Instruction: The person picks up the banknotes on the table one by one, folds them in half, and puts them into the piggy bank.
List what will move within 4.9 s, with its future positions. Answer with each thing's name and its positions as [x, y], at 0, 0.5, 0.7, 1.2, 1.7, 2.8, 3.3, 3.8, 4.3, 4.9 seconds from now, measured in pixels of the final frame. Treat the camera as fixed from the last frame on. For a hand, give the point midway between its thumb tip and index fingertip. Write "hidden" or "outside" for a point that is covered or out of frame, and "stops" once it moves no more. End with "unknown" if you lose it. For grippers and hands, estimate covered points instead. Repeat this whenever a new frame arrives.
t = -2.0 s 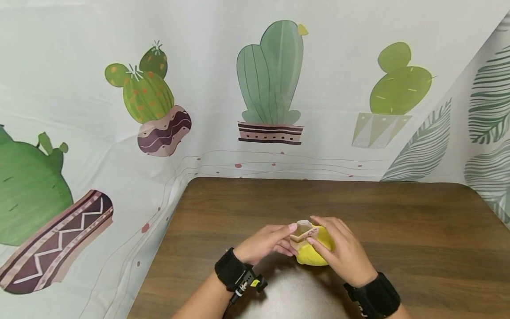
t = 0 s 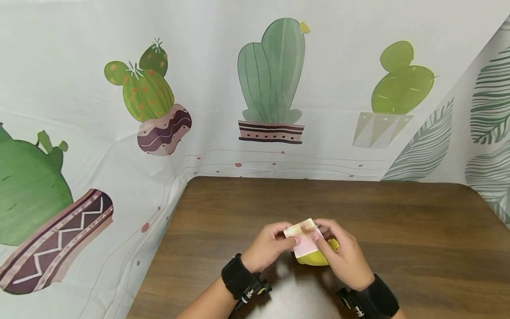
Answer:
left hand: [296, 240] [293, 230] [293, 229] [291, 222] [298, 232] [297, 236] stops
right hand: [309, 230] [311, 233] [311, 231] [309, 233] [308, 232] [305, 239] [305, 237] [304, 235] [304, 235] [304, 240]

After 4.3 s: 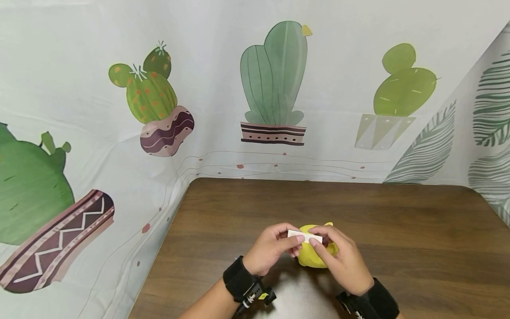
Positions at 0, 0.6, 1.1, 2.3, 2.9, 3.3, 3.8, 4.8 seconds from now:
pink banknote: [305, 237] [306, 239] [308, 239] [314, 236] [317, 238] [322, 234] stops
right hand: [307, 237] [306, 242] [305, 241] [310, 236] [309, 237] [314, 233] stops

